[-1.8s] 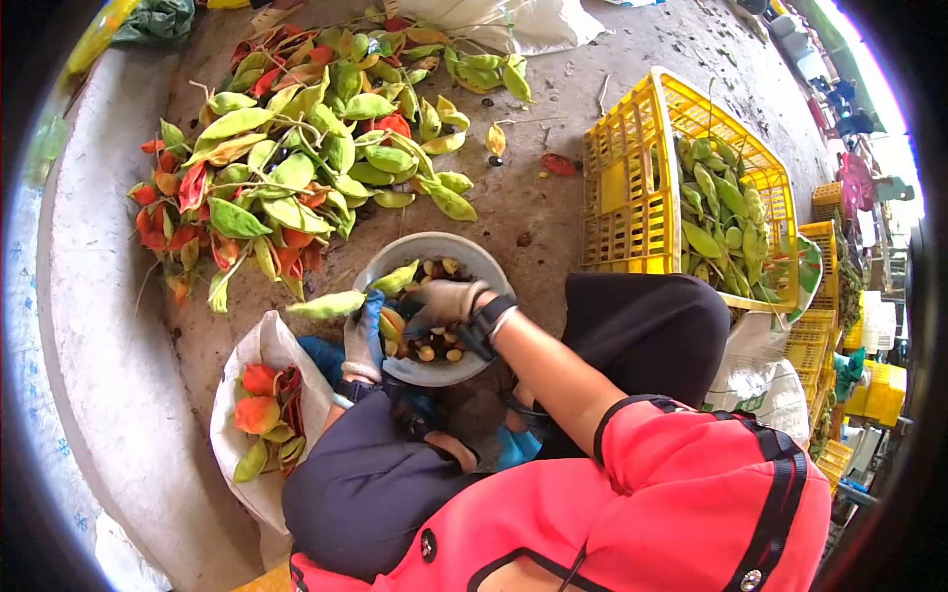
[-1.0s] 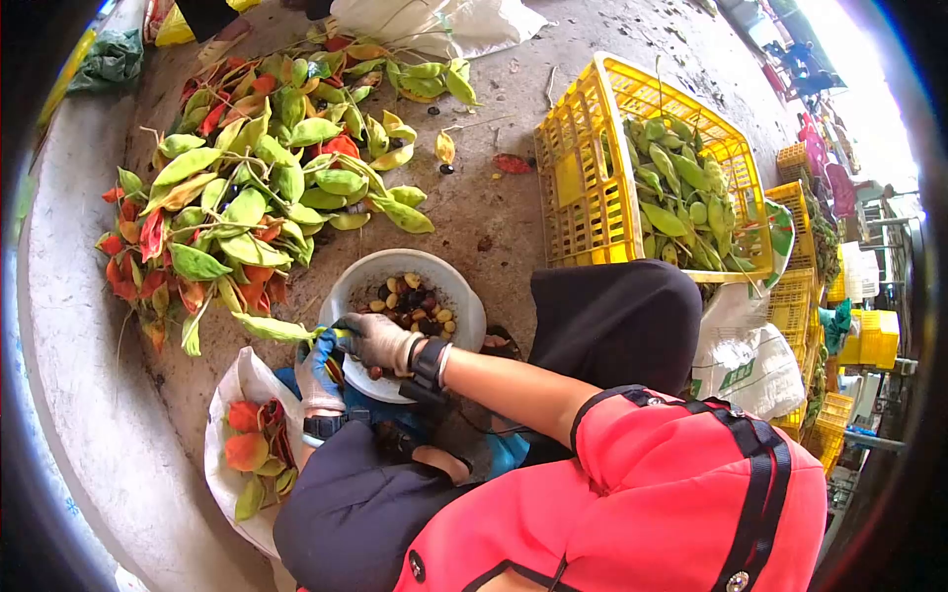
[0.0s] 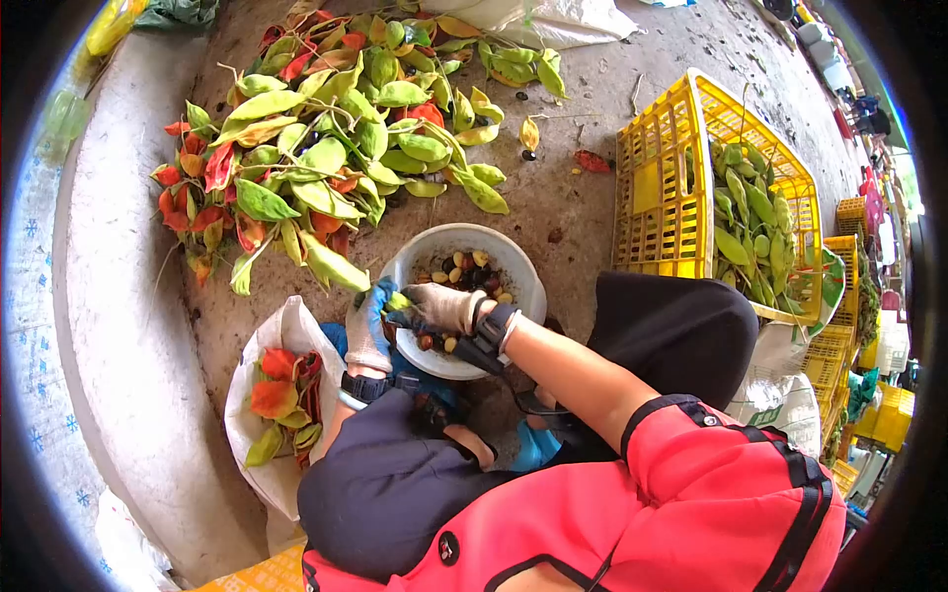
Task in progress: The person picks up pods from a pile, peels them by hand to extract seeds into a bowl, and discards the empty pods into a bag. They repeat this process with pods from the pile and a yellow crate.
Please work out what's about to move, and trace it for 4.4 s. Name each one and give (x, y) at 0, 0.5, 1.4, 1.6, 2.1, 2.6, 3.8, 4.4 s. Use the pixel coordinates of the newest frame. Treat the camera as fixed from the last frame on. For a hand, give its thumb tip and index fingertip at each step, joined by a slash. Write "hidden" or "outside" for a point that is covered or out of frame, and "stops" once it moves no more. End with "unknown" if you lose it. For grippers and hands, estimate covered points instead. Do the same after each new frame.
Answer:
green pod cluster: (363, 284) (355, 287) (351, 326) (372, 304) (393, 298) (392, 293) (426, 303) (424, 330)
left hand: (377, 282)/(387, 283) (376, 277)/(388, 278) (353, 281)/(360, 315) (392, 285)/(397, 300) (408, 307)/(409, 295) (404, 304)/(407, 303) (434, 321)/(428, 312) (411, 332)/(414, 326)
right hand: (394, 319)/(402, 317) (394, 318)/(400, 314) (418, 314)/(417, 286) (412, 307)/(415, 281) (423, 291)/(414, 292) (424, 307)/(427, 287) (451, 289)/(458, 295) (420, 343)/(436, 326)

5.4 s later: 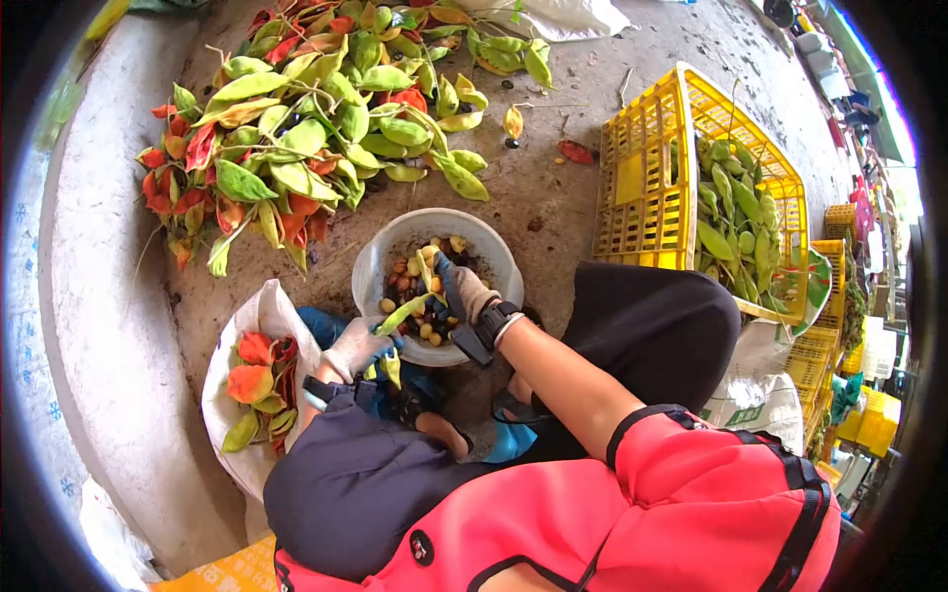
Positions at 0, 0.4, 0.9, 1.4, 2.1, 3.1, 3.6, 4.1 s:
green pod cluster: (401, 315) (393, 293) (400, 312) (401, 307) (406, 317) hidden hidden hidden
small yellow-orange pod: (512, 123) (512, 123) (512, 123) (512, 123) (512, 123) (511, 119) (379, 185) (395, 261)
left hand: (390, 340)/(397, 337) (374, 290)/(389, 294) (391, 307)/(401, 300) (394, 305)/(406, 299) (403, 311)/(413, 313) (257, 354)/(248, 333) (342, 197)/(374, 191) (379, 242)/(388, 226)
right hand: (443, 248)/(424, 265) (405, 296)/(411, 293) (416, 303)/(404, 313) (418, 320)/(413, 294) (426, 281)/(431, 275) (516, 137)/(516, 120) (404, 173)/(392, 173) (388, 272)/(391, 248)

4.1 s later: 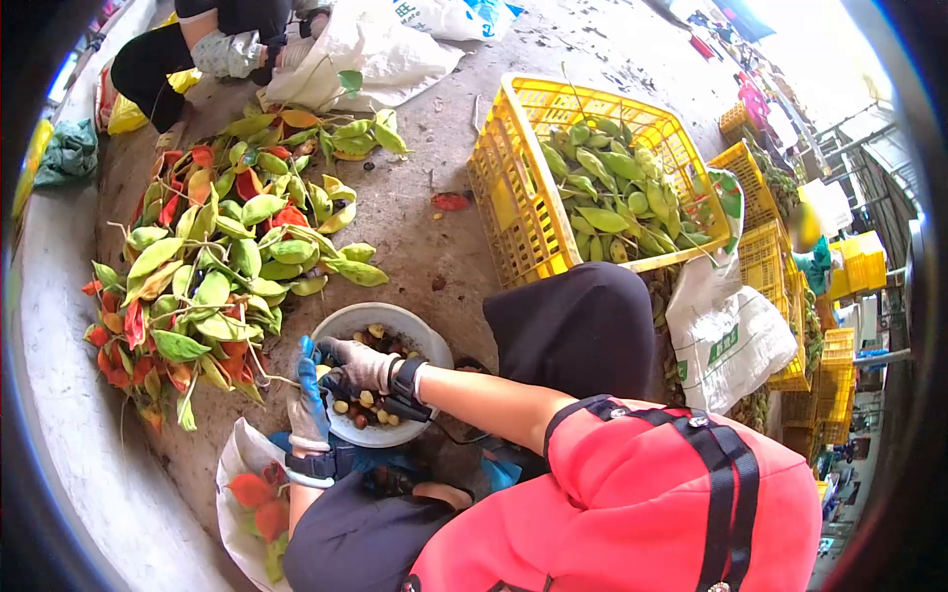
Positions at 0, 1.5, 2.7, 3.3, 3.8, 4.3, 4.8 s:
small yellow-orange pod: (321, 370) hidden (379, 340) (241, 442) hidden hidden hidden
dark red pod: (449, 201) (449, 201) (387, 257) (237, 435) hidden hidden hidden
long-stemmed green pod cluster: hidden hidden hidden hidden hidden (301, 237) (314, 219)
right hand: (319, 382)/(315, 360) (443, 24)/(451, 14) (402, 271)/(404, 259) (392, 321)/(388, 321) (386, 301)/(385, 294) (310, 253)/(312, 232) (319, 245)/(329, 215)

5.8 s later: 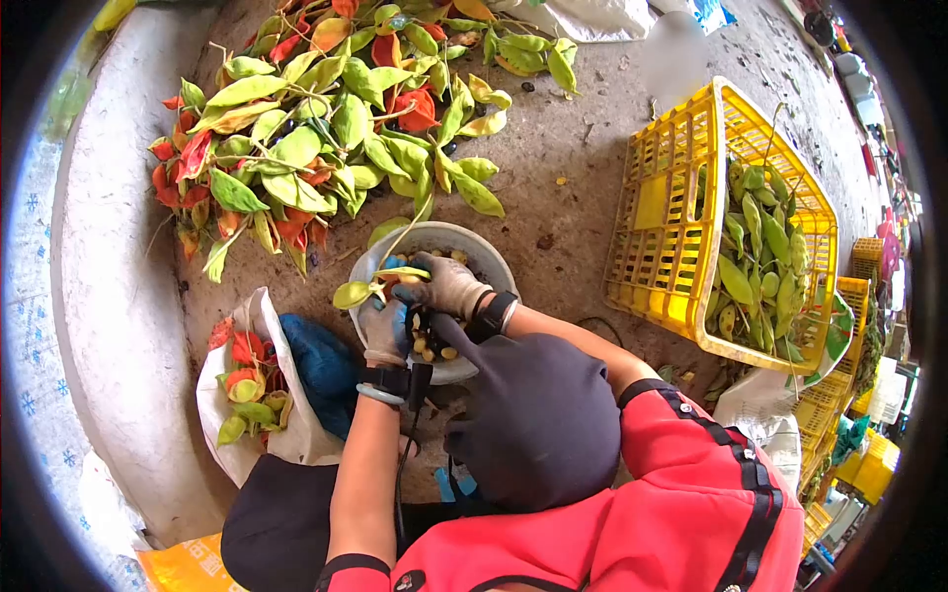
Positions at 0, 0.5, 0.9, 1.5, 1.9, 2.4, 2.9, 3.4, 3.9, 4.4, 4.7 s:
long-stemmed green pod cluster: (376, 284) (383, 289) (378, 283) (360, 282) (403, 275) (463, 220) (409, 278) (404, 280) (411, 291) (404, 291) (409, 284)
left hand: (401, 290)/(401, 272) (402, 295)/(406, 289) (406, 275)/(402, 253) (377, 274)/(382, 277) (435, 286)/(424, 279) (176, 385)/(190, 377) (417, 300)/(411, 280) (397, 276)/(399, 260) (430, 307)/(421, 279) (415, 309)/(419, 285) (417, 287)/(408, 263)
right hand: (402, 289)/(413, 262) (401, 280)/(408, 265) (410, 272)/(413, 250) (415, 320)/(402, 289) (365, 251)/(376, 200) (477, 187)/(462, 183) (422, 246)/(410, 249) (431, 298)/(425, 228) (431, 267)/(428, 260) (410, 300)/(417, 274) (411, 287)/(418, 263)

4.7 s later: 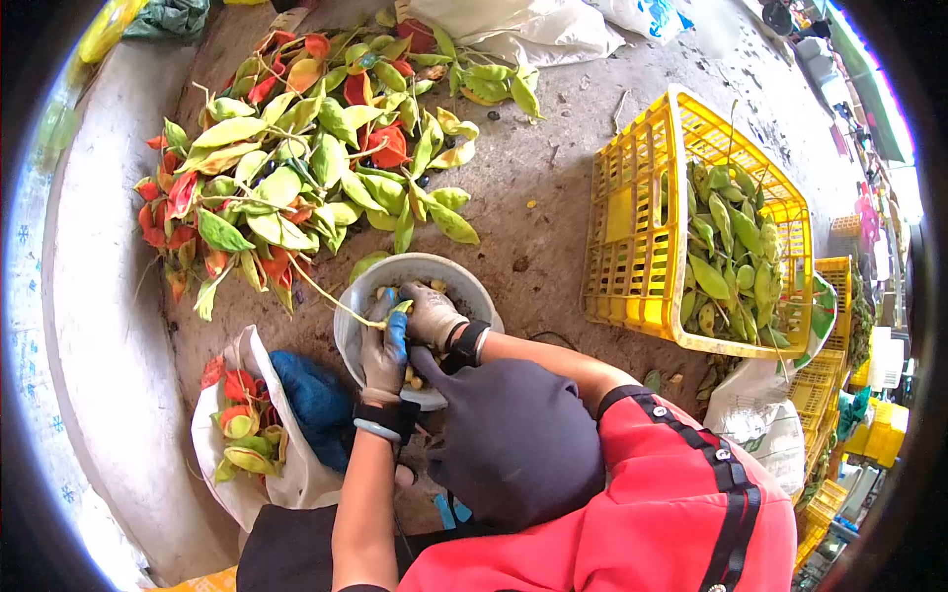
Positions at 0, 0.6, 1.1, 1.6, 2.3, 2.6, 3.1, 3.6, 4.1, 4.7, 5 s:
long-stemmed green pod cluster: (393, 314) (379, 335) (406, 324) (392, 330) (381, 356) (358, 359) (378, 371) (379, 370) (387, 371) (381, 371) (371, 358)
yellow-green pod cluster: hidden (436, 153) (442, 166) (346, 282) (347, 316) (328, 324) (341, 318) (353, 314) (362, 312) (354, 316) (366, 323)
left hand: (400, 316)/(390, 294) (371, 309)/(362, 287) (403, 298)/(405, 280) (377, 291)/(380, 279) (365, 318)/(370, 309) (344, 334)/(353, 337) (365, 332)/(372, 325) (376, 339)/(382, 325) (383, 342)/(383, 326) (376, 339)/(370, 321) (365, 355)/(364, 342)
right hand: (394, 317)/(400, 293) (419, 209)/(410, 185) (492, 176)/(479, 163) (397, 290)/(389, 273) (376, 331)/(373, 314) (416, 354)/(411, 324) (390, 333)/(374, 298) (389, 334)/(385, 317) (384, 332)/(391, 314) (393, 332)/(382, 305) (399, 328)/(368, 280)

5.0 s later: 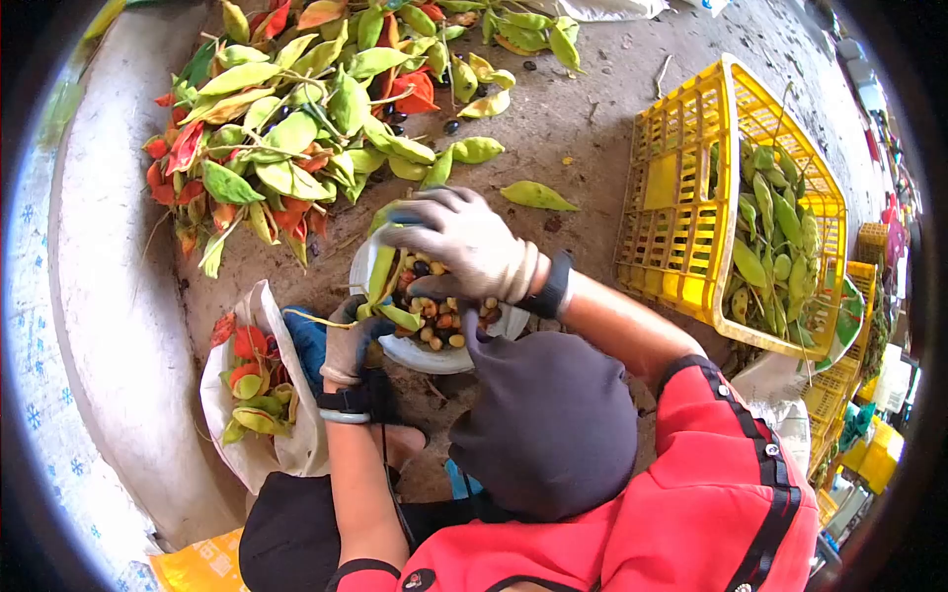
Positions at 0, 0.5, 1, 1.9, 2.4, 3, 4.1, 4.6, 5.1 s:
long-stemmed green pod cluster: (388, 318) (406, 342) (408, 340) (253, 357) (269, 385) hidden hidden hidden hidden
yellow-green pod cluster: (384, 281) (411, 295) (407, 289) (258, 300) (251, 410) hidden hidden hidden hidden
single green pod: (536, 195) (536, 195) (536, 195) (536, 195) (524, 192) (428, 265) (413, 263) (405, 287) (419, 282)
left hand: (382, 315)/(382, 300) (403, 297)/(413, 285) (405, 306)/(404, 283) (231, 316)/(227, 307) (317, 434)/(293, 392) (357, 305)/(372, 296) (411, 244)/(414, 249) (401, 292)/(398, 272) (414, 298)/(407, 268)
right hand: (421, 288)/(388, 235) (418, 314)/(425, 267) (413, 295)/(417, 280) (436, 303)/(425, 280) (541, 200)/(545, 179) (443, 287)/(436, 245) (433, 274)/(436, 260) (417, 281)/(419, 274) (408, 285)/(418, 271)

